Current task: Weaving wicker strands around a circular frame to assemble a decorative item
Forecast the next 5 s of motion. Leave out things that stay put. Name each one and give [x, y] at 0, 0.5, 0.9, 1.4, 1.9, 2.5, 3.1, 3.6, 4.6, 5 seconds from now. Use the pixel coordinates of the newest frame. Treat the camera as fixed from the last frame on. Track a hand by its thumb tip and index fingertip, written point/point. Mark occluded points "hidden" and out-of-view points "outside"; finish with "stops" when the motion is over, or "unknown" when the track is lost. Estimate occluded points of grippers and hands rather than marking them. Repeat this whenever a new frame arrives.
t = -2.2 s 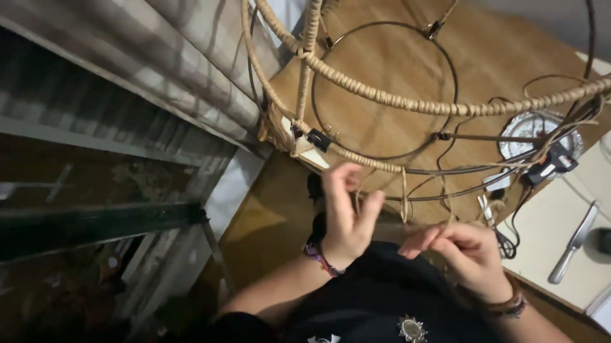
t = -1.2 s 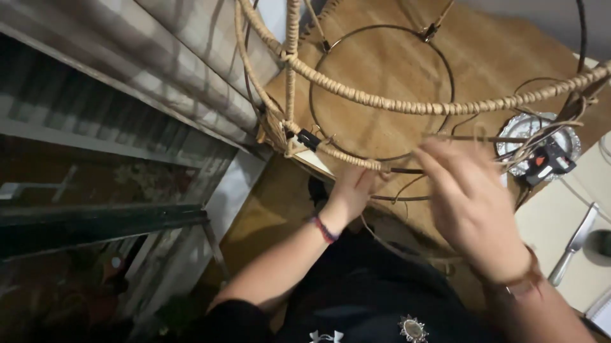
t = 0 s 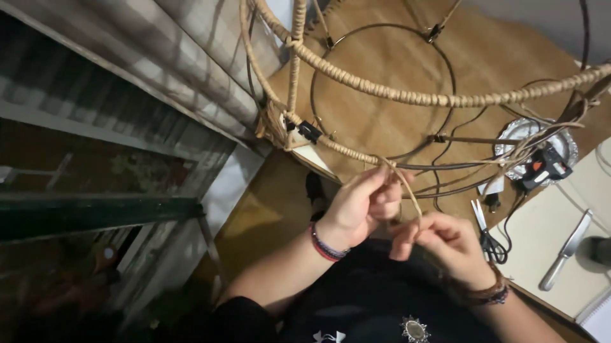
long tan wicker strand: [412, 200] [487, 155] [483, 162] [447, 166] [462, 218] [424, 141] [444, 194] [503, 161] [445, 186] [493, 157]
left hand: [386, 166]/[413, 180] [388, 173]/[399, 175] [403, 148]/[413, 153] [387, 181]/[409, 196] [394, 175]/[402, 177] [415, 117]/[429, 135] [391, 183]/[429, 185] [397, 177]/[412, 184] [389, 187]/[432, 177] [408, 163]/[430, 166]
right hand: [422, 234]/[412, 240] [528, 181]/[586, 155] [399, 160]/[411, 167] [460, 234]/[442, 241] [541, 236]/[529, 251] [418, 159]/[431, 176] [418, 243]/[413, 256] [531, 199]/[529, 199] [450, 235]/[435, 241] [582, 238]/[533, 248]

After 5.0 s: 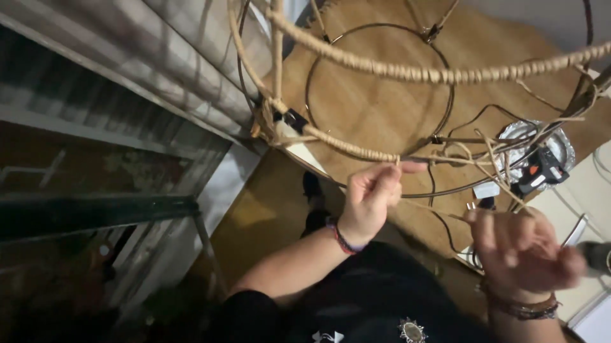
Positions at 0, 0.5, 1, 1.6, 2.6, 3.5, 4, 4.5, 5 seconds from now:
long tan wicker strand: [482, 167] [497, 157] [409, 145] [419, 199] [409, 151] [402, 199] [399, 180] [434, 172] [433, 170]
left hand: [396, 171]/[419, 173] [386, 176]/[399, 172] [415, 137]/[425, 146] [375, 195]/[414, 184] [403, 140]/[414, 149] [391, 180]/[410, 180] [388, 182]/[397, 188] [370, 176]/[382, 170] [371, 182]/[381, 172]
right hand: [569, 252]/[520, 260] [404, 182]/[392, 164] [408, 163]/[424, 180] [418, 235]/[406, 241] [418, 165]/[417, 168] [397, 221]/[393, 215] [412, 175]/[409, 169] [293, 140]/[316, 112] [290, 123]/[309, 122]

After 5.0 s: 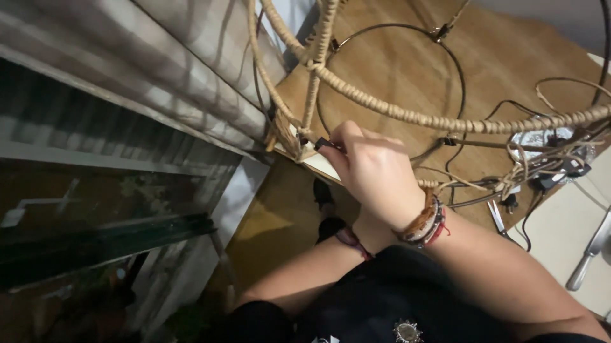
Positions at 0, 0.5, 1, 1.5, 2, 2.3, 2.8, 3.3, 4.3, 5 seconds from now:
long tan wicker strand: [468, 183] [521, 159] [558, 152] [490, 183] [505, 183] [502, 180] [470, 186] [482, 180] [482, 174] [505, 175]
black binder clip: [327, 146] [442, 181] [433, 183] [430, 189] stops
left hand: [403, 198]/[412, 187] [424, 192]/[436, 187] [427, 192]/[429, 190] [400, 192]/[418, 180] [406, 217]/[416, 223] [523, 256]/[555, 267] [518, 235]/[559, 211] [507, 265]/[531, 234] [492, 249]/[522, 219] [419, 266]/[440, 264]
right hand: [324, 149]/[343, 146] [458, 188]/[467, 172] [443, 189]/[452, 173] [526, 186]/[527, 181] outside/[605, 259] [465, 263]/[458, 263] [487, 286]/[475, 272] [503, 264]/[492, 255] [470, 269]/[465, 262] [558, 257]/[545, 257]

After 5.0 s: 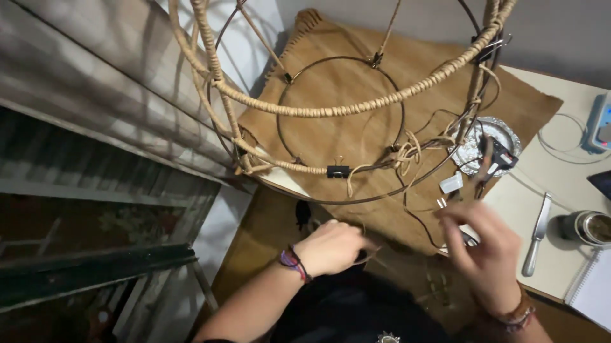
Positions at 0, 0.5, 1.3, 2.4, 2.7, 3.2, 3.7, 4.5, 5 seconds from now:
long tan wicker strand: [409, 157] [410, 152] [418, 152] [412, 169] [392, 176] [394, 173] [392, 178] [399, 182] [406, 175]
left hand: [358, 251]/[379, 249] [385, 231]/[372, 236] [404, 241]/[406, 235] [421, 272]/[429, 277] [401, 210]/[437, 192] [412, 237]/[430, 218] [388, 209]/[423, 198] [379, 259]/[383, 264] [384, 267]/[387, 270]
right hand: [448, 217]/[438, 219] [444, 152]/[457, 121] [545, 197]/[515, 210] [486, 214]/[430, 213] [418, 268]/[411, 259] [421, 252]/[416, 252] [410, 260]/[403, 255] [446, 242]/[403, 229] [441, 247]/[407, 222]

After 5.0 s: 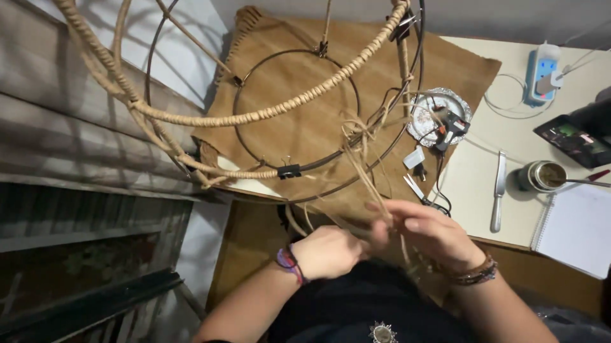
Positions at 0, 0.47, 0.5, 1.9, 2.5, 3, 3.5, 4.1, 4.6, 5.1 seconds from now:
long tan wicker strand: [363, 162] [364, 142] [364, 141] [368, 153] [359, 166] [358, 167] [363, 168] [348, 171] [341, 164] [363, 141]
left hand: [358, 255]/[362, 257] [356, 244]/[368, 241] [350, 240]/[361, 236] [322, 241]/[325, 244] [365, 256]/[372, 257] [365, 257]/[369, 257] [337, 235]/[348, 234] [342, 214]/[371, 192] [340, 212]/[368, 194] [341, 208]/[368, 202]
right hand: [405, 227]/[371, 208] [410, 219]/[381, 223] [418, 218]/[389, 229] [415, 196]/[411, 187] [387, 215]/[355, 211] [393, 220]/[361, 211] [397, 215]/[377, 226] [377, 243]/[377, 245] [393, 241]/[386, 244] [384, 239]/[377, 226]

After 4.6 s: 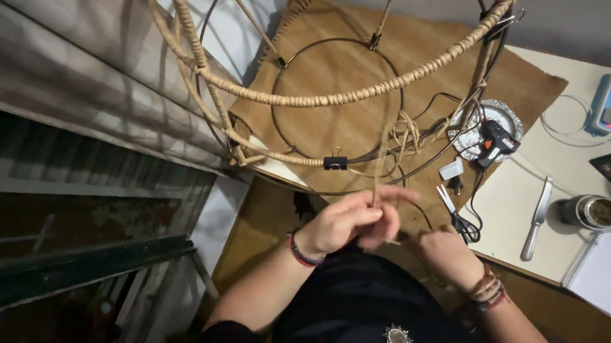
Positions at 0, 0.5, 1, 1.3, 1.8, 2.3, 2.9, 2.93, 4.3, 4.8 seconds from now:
long tan wicker strand: [384, 162] [407, 142] [410, 137] [413, 144] [458, 146] [398, 132] [400, 157] [401, 156] [411, 166] [397, 172]
left hand: [385, 212]/[418, 198] [387, 208]/[418, 207] [406, 209]/[429, 204] [409, 199]/[422, 172] [443, 164]/[439, 164] [391, 159]/[413, 166] [396, 226]/[399, 237] [396, 224]/[404, 231] [404, 231]/[371, 242] [408, 275]/[400, 280]
right hand: [419, 250]/[411, 251] [411, 246]/[405, 232] [452, 105]/[444, 133] [458, 211]/[442, 217] [473, 218]/[455, 208] [415, 148]/[430, 137] [457, 183]/[407, 183] [453, 182]/[415, 187] [477, 221]/[469, 234] [477, 207]/[431, 197]

